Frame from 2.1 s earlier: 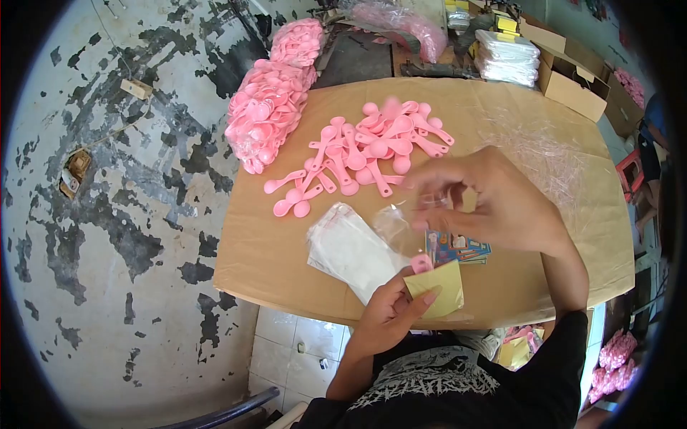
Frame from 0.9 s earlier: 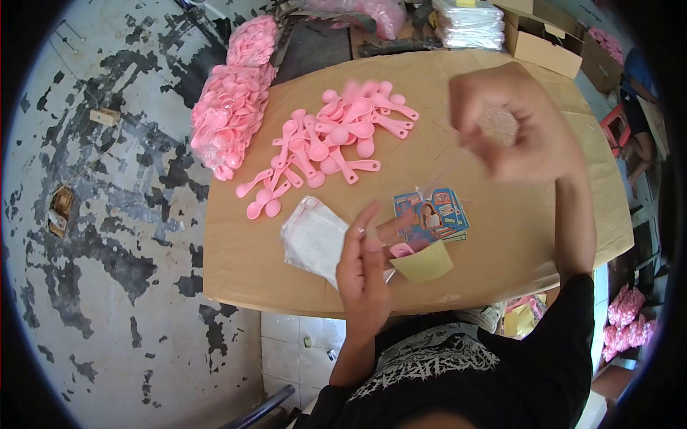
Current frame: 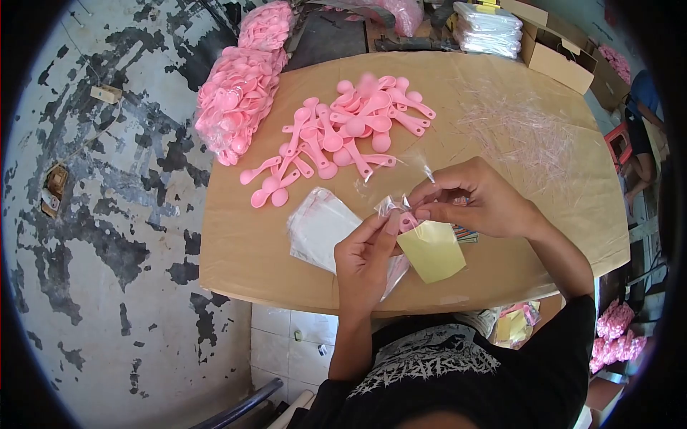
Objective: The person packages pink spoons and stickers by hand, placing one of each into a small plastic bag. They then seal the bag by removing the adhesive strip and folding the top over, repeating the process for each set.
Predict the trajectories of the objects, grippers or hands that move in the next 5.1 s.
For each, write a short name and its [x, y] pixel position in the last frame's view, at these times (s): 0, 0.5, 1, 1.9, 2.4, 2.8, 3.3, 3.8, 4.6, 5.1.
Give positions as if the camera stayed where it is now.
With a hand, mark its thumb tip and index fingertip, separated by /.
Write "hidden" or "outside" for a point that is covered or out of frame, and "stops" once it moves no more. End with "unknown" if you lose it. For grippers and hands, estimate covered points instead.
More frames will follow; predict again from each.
clear bag with pink spoon and sticker card: [423, 238] [425, 250] [421, 271] [425, 266] hidden hidden hidden hidden hidden hidden
small clear plastic bag: hidden hidden hidden hidden [345, 249] [338, 246] [386, 266] [340, 237] [330, 240] [339, 246]
blue sticker card with yellow back: [443, 216] [443, 216] [443, 216] [443, 216] [443, 216] [443, 216] [438, 203] [433, 189] [407, 225] [373, 241]
left hand: [391, 224]/[398, 205] [387, 230]/[393, 211] [377, 244]/[389, 238] [415, 276]/[396, 252] [358, 296]/[347, 264] [353, 298]/[355, 280] [343, 250]/[353, 220] [358, 226]/[355, 206] [381, 227]/[385, 214] [377, 242]/[367, 203]
right hand: [426, 218]/[414, 207] [438, 212]/[421, 206] [458, 227]/[439, 239] [431, 267]/[408, 228] [412, 258]/[408, 232] [369, 228]/[374, 221] [417, 247]/[407, 224] [451, 198]/[450, 192] [422, 229]/[418, 226] [396, 247]/[380, 239]

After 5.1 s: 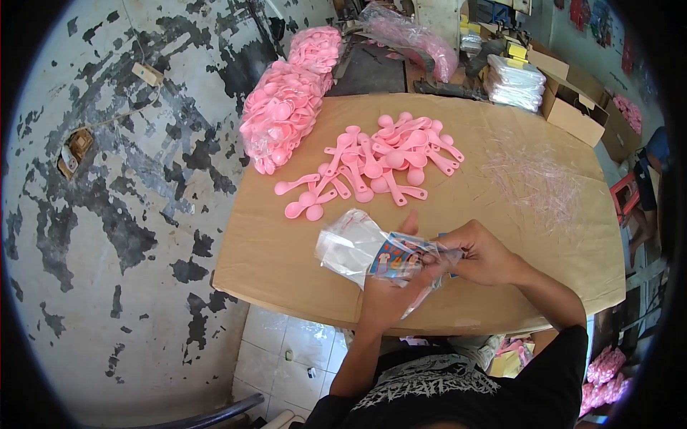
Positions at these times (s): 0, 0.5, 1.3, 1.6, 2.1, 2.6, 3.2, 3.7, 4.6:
small clear plastic bag: [386, 256] [347, 285] [340, 259] [382, 257] [453, 258] [443, 264] [433, 269] [449, 276] [457, 286]
blue sticker card with yellow back: [406, 261] [339, 286] [337, 261] [375, 260] [417, 268] [458, 274] [448, 281] [453, 288] [466, 294]
pink plastic spoon: [445, 147] [445, 147] [412, 232] [401, 263] [445, 248] [433, 253] [422, 258] [429, 268] [442, 275]
left hand: [421, 255]/[412, 223] [386, 285]/[370, 253] [354, 266]/[326, 228] [391, 269]/[367, 224] [479, 272]/[447, 220] [454, 278]/[456, 253] [452, 272]/[458, 258] [453, 280]/[459, 263] [443, 258]/[442, 233]
right hand: [433, 263]/[419, 255] [417, 243]/[414, 238] [435, 226]/[430, 222] [414, 270]/[406, 258] [461, 232]/[466, 227] [465, 262]/[452, 244] [460, 227]/[448, 212] [456, 229]/[444, 214] [456, 225]/[460, 215]

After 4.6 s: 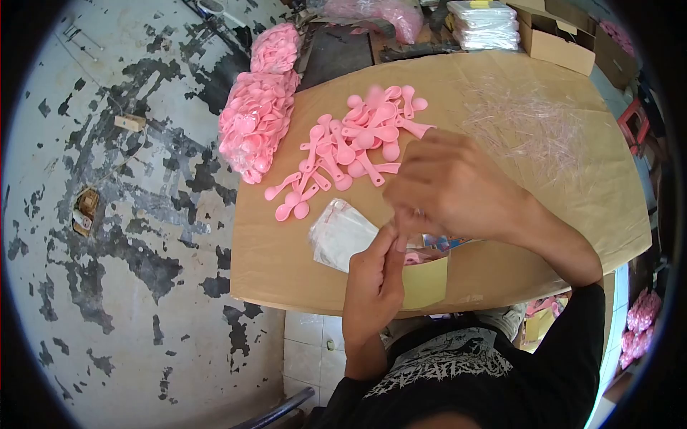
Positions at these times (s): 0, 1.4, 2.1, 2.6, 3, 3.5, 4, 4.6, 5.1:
small clear plastic bag: [422, 272] [391, 246] [394, 256] [492, 276] hidden hidden hidden hidden hidden
blue sticker card with yellow back: [424, 283] [392, 251] [394, 261] [493, 280] hidden hidden hidden hidden hidden
pink plastic spoon: [413, 258] [364, 221] [369, 229] hidden hidden hidden hidden hidden hidden
small clear plastic bag: hidden hidden hidden [354, 250] [354, 250] [368, 215] [379, 246] [304, 254] [299, 252]
blue sticker card with yellow back: [445, 240] [445, 240] [445, 240] [445, 240] [445, 240] [445, 240] [445, 240] [408, 209] [360, 248]
left hand: [406, 242]/[406, 213] [348, 233]/[357, 209] [371, 245]/[364, 241] [348, 269]/[339, 250] [364, 285]/[359, 271] [377, 296]/[373, 281] [363, 243]/[377, 218] [336, 237]/[330, 223] [336, 254]/[335, 235]
right hand: [408, 206]/[409, 194] [388, 210]/[370, 206] [422, 210]/[404, 224] [499, 265]/[479, 258] [386, 248]/[394, 229] [387, 201]/[391, 199] [431, 231]/[431, 220] [419, 217]/[417, 210] [372, 254]/[371, 242]

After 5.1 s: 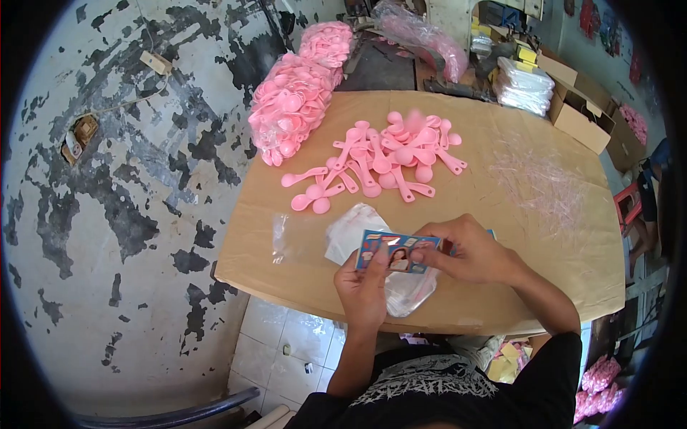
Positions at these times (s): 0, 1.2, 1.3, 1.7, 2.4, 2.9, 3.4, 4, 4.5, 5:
small clear plastic bag: [343, 243] [280, 262] [278, 264] [309, 265] [429, 260] [449, 265] [445, 268] [447, 263] [436, 250] [444, 256]
blue sticker card with yellow back: [398, 253] [266, 276] [265, 278] [288, 277] [378, 285] [449, 285] [443, 287] [446, 283] [441, 269] [444, 273]
pink plastic spoon: [324, 182] [316, 183] [321, 190] [364, 239] [420, 250] [454, 259] [452, 255] [448, 254] [436, 230] [444, 242]
left hand: [381, 254]/[382, 235] [268, 271]/[258, 253] [269, 272]/[257, 253] [300, 275]/[283, 250] [439, 275]/[418, 237] [428, 252]/[433, 225] [427, 242]/[424, 212] [419, 237]/[423, 216] [401, 222]/[402, 198] [418, 233]/[427, 221]
right hand: [420, 260]/[415, 249] [334, 179]/[324, 172] [341, 193]/[337, 188] [376, 233]/[370, 224] [432, 231]/[432, 219] [453, 224]/[442, 199] [447, 219]/[443, 206] [528, 162]/[520, 162] [450, 230]/[438, 220] [507, 161]/[498, 149]

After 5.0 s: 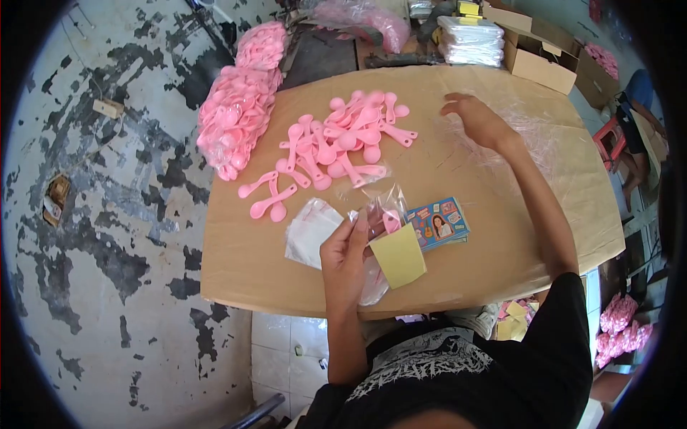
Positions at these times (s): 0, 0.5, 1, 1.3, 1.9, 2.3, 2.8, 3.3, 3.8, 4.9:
small clear plastic bag: [392, 239] [390, 237] [388, 238] [384, 243] [384, 242] [381, 251] [383, 249] hidden hidden hidden
blue sticker card with yellow back: [398, 256] [396, 256] [395, 255] [390, 259] [389, 253] [383, 258] [386, 258] hidden hidden hidden
pink plastic spoon: [392, 223] [389, 219] [387, 222] [383, 220] [377, 217] [380, 223] [380, 222] hidden hidden hidden
small clear plastic bag: hidden hidden hidden hidden hidden hidden hidden [337, 249] [332, 242] [283, 269]
blue sticker card with yellow back: [438, 222] [438, 222] [438, 222] [438, 222] [438, 222] [438, 222] [438, 222] [438, 222] [438, 222] [412, 178]
left hand: [359, 221]/[370, 206] [357, 221]/[367, 205] [353, 219]/[362, 203] [346, 216]/[353, 197] [353, 221]/[360, 201] [349, 233]/[365, 223] [377, 249]/[355, 243] [332, 277]/[324, 264] [346, 286]/[333, 263] [316, 256]/[311, 236]
right hand: [458, 121]/[445, 111] [430, 166]/[428, 162] [442, 165]/[423, 155] [391, 231]/[377, 208] [382, 212]/[368, 207] [413, 217]/[394, 227] [419, 195]/[397, 198] [466, 254]/[458, 242] [354, 223]/[362, 220] [427, 184]/[427, 182]

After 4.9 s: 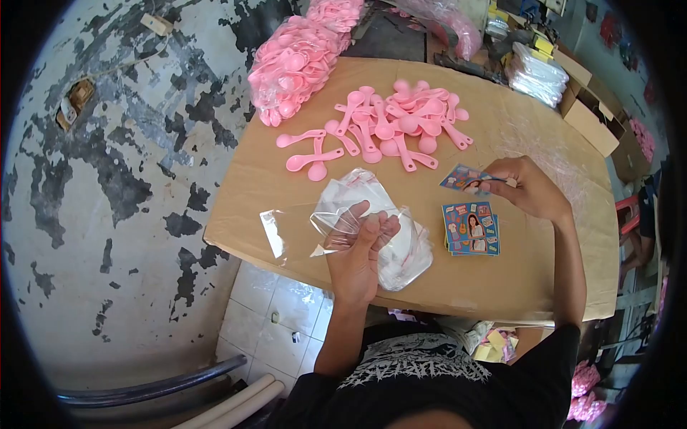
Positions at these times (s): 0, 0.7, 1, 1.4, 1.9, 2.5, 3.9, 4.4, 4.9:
small clear plastic bag: [327, 230] [322, 224] [307, 224] [287, 241] [248, 240] [271, 221] [439, 236] [442, 238] [443, 222]
blue sticker card with yellow back: [468, 179] [387, 230] [344, 231] [306, 239] [235, 249] [254, 234] [434, 263] [437, 258] [450, 244]
pink plastic spoon: [311, 159] [311, 159] [311, 159] [311, 159] [311, 159] [332, 160] [441, 234] [444, 224] [438, 217]
left hand: [368, 225]/[363, 204] [364, 222]/[367, 205] [353, 226]/[354, 203] [307, 242]/[293, 195] [251, 234]/[235, 210] [268, 222]/[257, 199] [412, 208]/[423, 190] [423, 203]/[428, 186] [412, 201]/[419, 179]
right hand: [484, 190]/[483, 187] [403, 236]/[400, 230] [370, 237]/[363, 232] [326, 242]/[330, 244] [313, 214]/[311, 213] [339, 162]/[343, 157] [442, 173]/[432, 160] [441, 192]/[437, 177] [522, 127]/[514, 124]

